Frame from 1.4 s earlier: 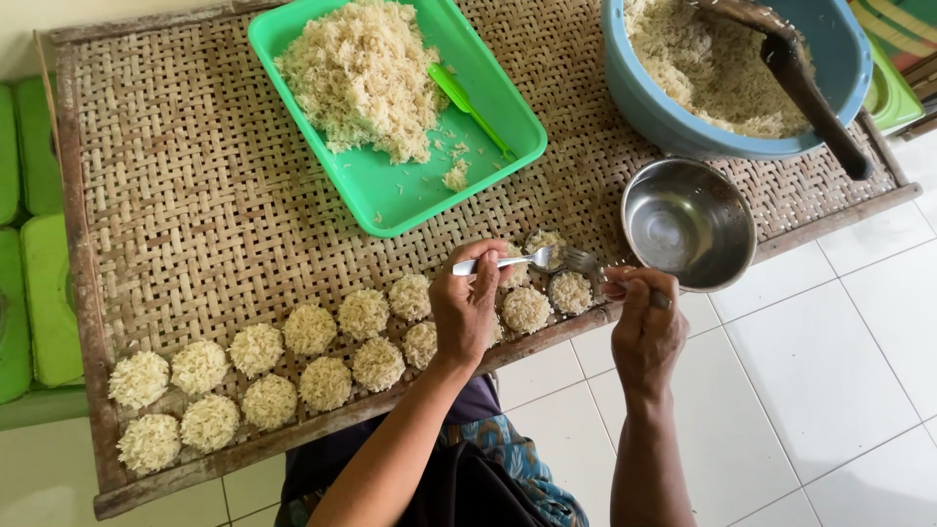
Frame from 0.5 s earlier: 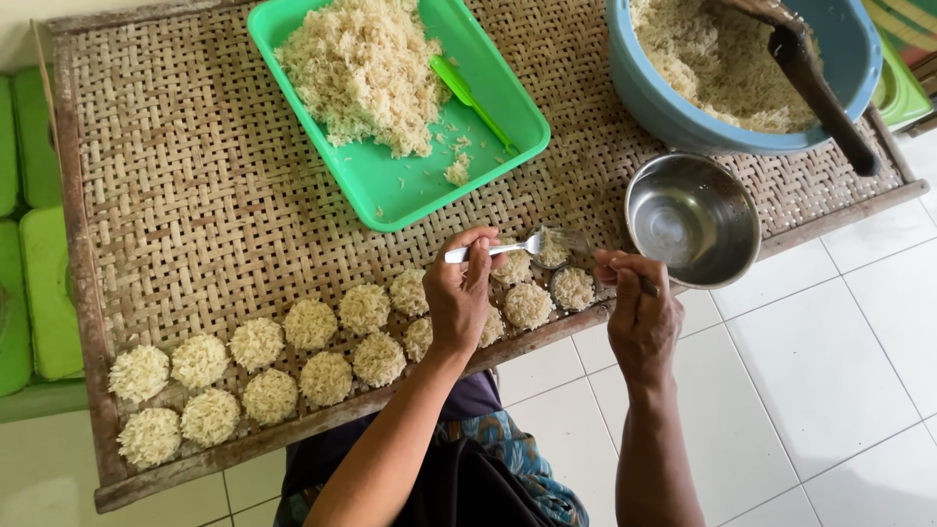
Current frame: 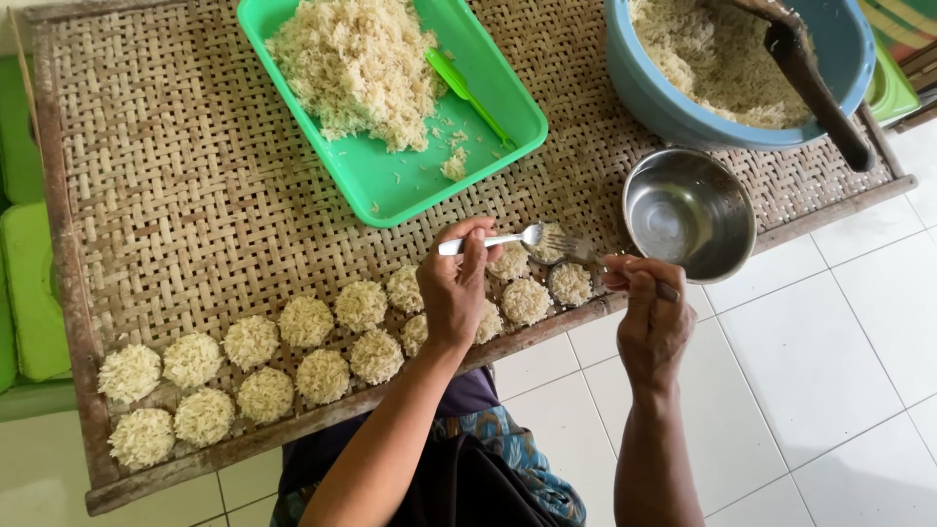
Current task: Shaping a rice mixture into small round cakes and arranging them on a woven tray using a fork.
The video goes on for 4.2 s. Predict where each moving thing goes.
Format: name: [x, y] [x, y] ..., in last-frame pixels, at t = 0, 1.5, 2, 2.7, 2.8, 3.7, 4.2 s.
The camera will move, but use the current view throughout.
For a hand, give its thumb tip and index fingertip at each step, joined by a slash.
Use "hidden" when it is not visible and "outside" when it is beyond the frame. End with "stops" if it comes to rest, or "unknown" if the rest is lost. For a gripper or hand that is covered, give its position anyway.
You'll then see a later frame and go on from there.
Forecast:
shiny metal fork: [502, 240] [474, 236] [474, 237] [474, 238] [473, 237] [499, 246] [503, 259]
dull metal fork: [609, 265] [597, 245] [595, 246] [579, 245] [590, 250] [616, 259] [662, 296]
left hand: [481, 232]/[491, 221] [456, 232]/[466, 221] [456, 231]/[465, 221] [455, 233]/[465, 222] [455, 231]/[465, 221] [479, 237]/[488, 229] [491, 247]/[500, 241]
right hand: [641, 265]/[625, 269] [621, 242]/[610, 244] [622, 248]/[611, 249] [600, 240]/[589, 240] [616, 246]/[603, 245] [648, 250]/[630, 252] [684, 284]/[664, 287]

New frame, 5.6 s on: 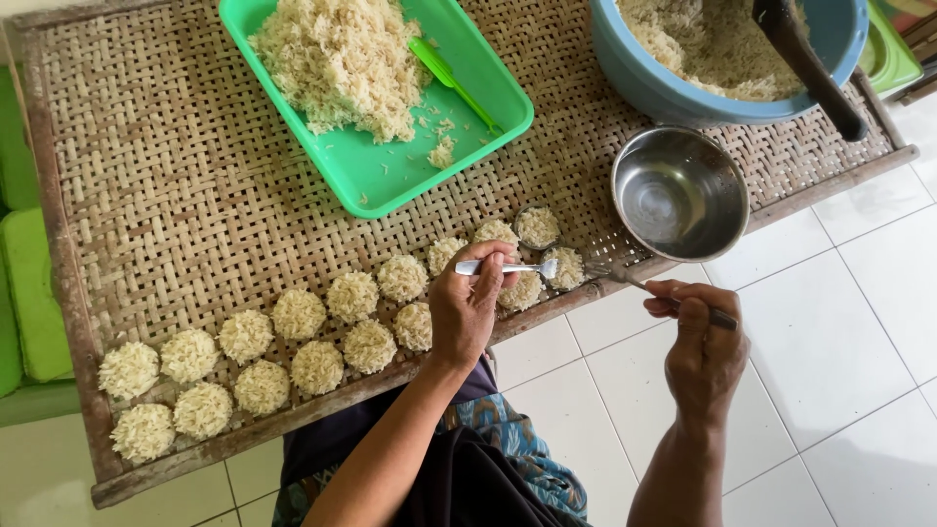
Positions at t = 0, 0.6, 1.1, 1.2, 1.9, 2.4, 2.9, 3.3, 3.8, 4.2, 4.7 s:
shiny metal fork: [511, 268] [508, 266] [510, 268] [509, 268] [523, 271] [472, 227] [456, 234] [361, 157] [334, 119] [328, 122] [318, 123]
dull metal fork: [659, 293] [663, 292] [657, 292] [639, 294] [620, 286] [591, 236] [472, 220] [343, 168] [321, 134] [315, 140] [297, 148]
green plastic spatula: [449, 81] [449, 81] [449, 81] [449, 81] [449, 81] [449, 81] [449, 81] [449, 81] [430, 53] [461, 111] [460, 122]
left hand: [499, 256]/[512, 251] [492, 255]/[506, 251] [495, 256]/[508, 251] [495, 256]/[508, 252] [505, 257]/[518, 255] [456, 218]/[464, 208] [477, 222]/[488, 211] [335, 152]/[344, 131] [309, 122]/[311, 105] [300, 130]/[303, 112] [290, 136]/[292, 119]
right hand: [695, 291]/[671, 296] [701, 288]/[681, 292] [691, 286]/[669, 291] [678, 289]/[658, 296] [648, 283]/[633, 290] [601, 228]/[588, 231] [475, 244]/[462, 240] [467, 94]/[460, 78] [489, 82]/[466, 62] [512, 110]/[488, 112] [518, 112]/[493, 110]

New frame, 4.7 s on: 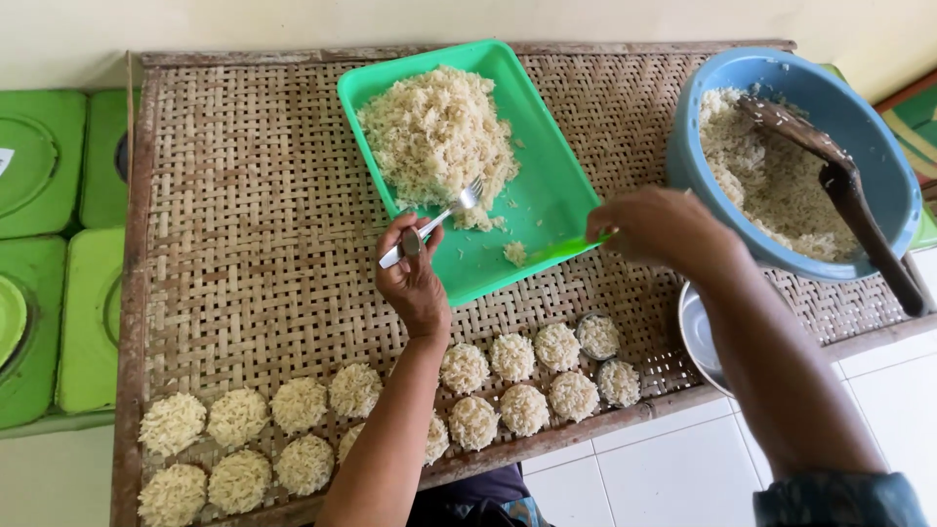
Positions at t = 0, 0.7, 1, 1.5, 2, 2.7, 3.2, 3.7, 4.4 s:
shiny metal fork: [435, 222] [446, 225] [447, 225] [437, 219] [411, 234] [428, 246] [426, 246] [434, 246] [446, 249]
dull metal fork: [411, 242] [428, 246] [425, 243] [387, 245] [360, 264] hidden hidden hidden hidden
green plastic spatula: [574, 246] [551, 196] [525, 179] [523, 169] [534, 165] [527, 196] stops
left hand: [408, 231]/[412, 215] [421, 234]/[423, 219] [425, 231]/[425, 216] [399, 237]/[400, 225] [368, 251]/[368, 238] [388, 258]/[389, 243] [386, 261]/[387, 246] [397, 259]/[399, 244] [411, 259]/[412, 245]
right hand: [616, 236]/[588, 228] [568, 210]/[560, 205] [534, 194]/[531, 182] [532, 182]/[530, 183] [550, 194]/[549, 190] [462, 235]/[470, 199] [449, 245]/[448, 232] [513, 207]/[512, 191] [521, 215]/[512, 208]

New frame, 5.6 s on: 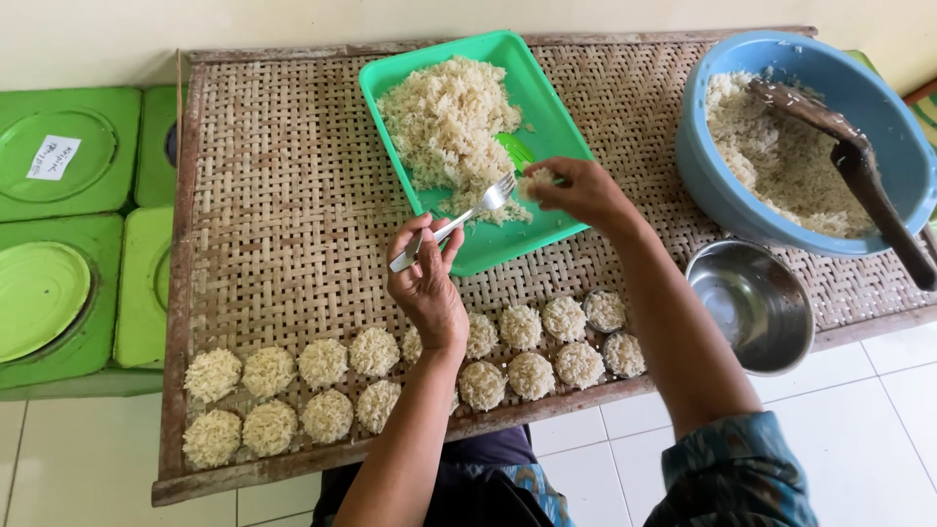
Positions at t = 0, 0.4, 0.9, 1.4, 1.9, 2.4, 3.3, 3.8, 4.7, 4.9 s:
shiny metal fork: [455, 224] [460, 226] [429, 236] [424, 270] [454, 277] [462, 278] [472, 280] stops
dull metal fork: hidden hidden hidden hidden [404, 292] [416, 292] [433, 295] stops
small clump of rice: [537, 183] [552, 194] [566, 193] [623, 276] [611, 298] [608, 297] hidden hidden hidden hidden
left hand: [425, 231]/[426, 218] [428, 232]/[430, 218] [388, 245]/[392, 228] [381, 277]/[387, 259] [421, 279]/[426, 263] [431, 279]/[434, 266] [442, 279]/[448, 265] [446, 278]/[452, 264] [449, 282]/[454, 268] [442, 280]/[447, 265]
right hand: [537, 192]/[531, 174] [547, 203]/[546, 183] [569, 195]/[569, 183] [625, 284]/[610, 263] [609, 309]/[613, 291] [623, 290]/[617, 290] [618, 287]/[628, 302] [624, 286]/[624, 298] [633, 287]/[624, 278] [637, 295]/[623, 284]

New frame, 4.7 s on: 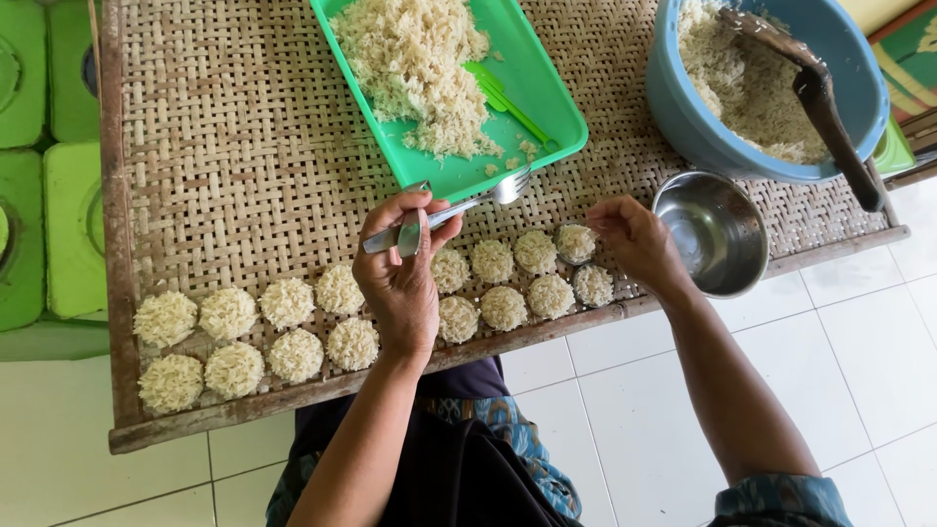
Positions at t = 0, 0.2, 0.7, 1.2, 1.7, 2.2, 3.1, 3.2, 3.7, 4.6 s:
shiny metal fork: [451, 211] [447, 209] [402, 201] [385, 197] [390, 196] [393, 194] [415, 207] [415, 209] [442, 206] [476, 212]
dull metal fork: [410, 228] [403, 228] [355, 223] [345, 217] [350, 216] [353, 214] [372, 227] [369, 233] [404, 224] [442, 229]
small clump of rice: hidden hidden hidden hidden hidden [513, 129] [534, 140] [537, 137] [610, 272] hidden
left hand: [422, 213]/[426, 197] [414, 210]/[418, 194] [367, 207]/[368, 192] [353, 205]/[354, 185] [357, 204]/[358, 185] [361, 202]/[362, 182] [378, 209]/[381, 192] [382, 211]/[382, 195] [410, 207]/[414, 193] [448, 210]/[453, 197]
right hand: [604, 227]/[595, 218] [607, 235]/[594, 224] [562, 171]/[560, 172] [463, 148]/[455, 117] [482, 155]/[482, 132] [509, 136]/[504, 126] [539, 146]/[535, 128] [543, 141]/[541, 119] [637, 284]/[608, 261] [623, 278]/[638, 269]

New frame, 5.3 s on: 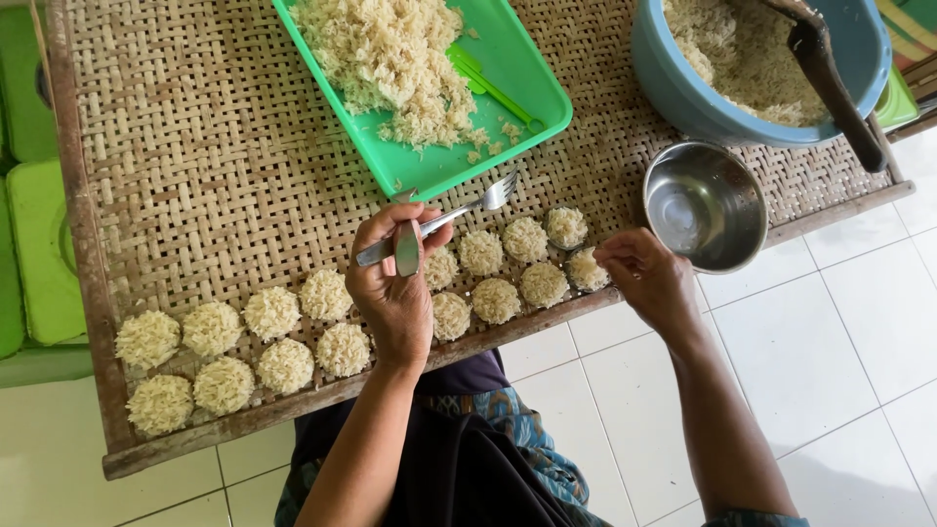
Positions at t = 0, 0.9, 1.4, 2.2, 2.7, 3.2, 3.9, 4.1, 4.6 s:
shiny metal fork: [441, 221] [443, 217] [452, 225] [553, 259] [622, 279] [550, 267] [562, 275] [569, 273] [574, 268]
dull metal fork: [407, 242] [414, 238] [426, 244] [558, 271] [686, 312] [723, 309] [687, 300] [695, 301] [682, 296]
left hand: [409, 220]/[417, 208] [415, 215]/[423, 202] [422, 225]/[435, 209] [542, 256]/[553, 248] [631, 281]/[644, 253] [535, 263]/[547, 252] [552, 268]/[563, 263] [561, 267]/[572, 261] [557, 264]/[569, 256]
right hand: [607, 263]/[607, 245] [614, 264]/[614, 248] [609, 258]/[601, 251] [628, 256]/[628, 240] [669, 308]/[660, 296] [748, 318]/[737, 313] [700, 302]/[686, 302] [709, 305]/[694, 303] [692, 302]/[677, 299]

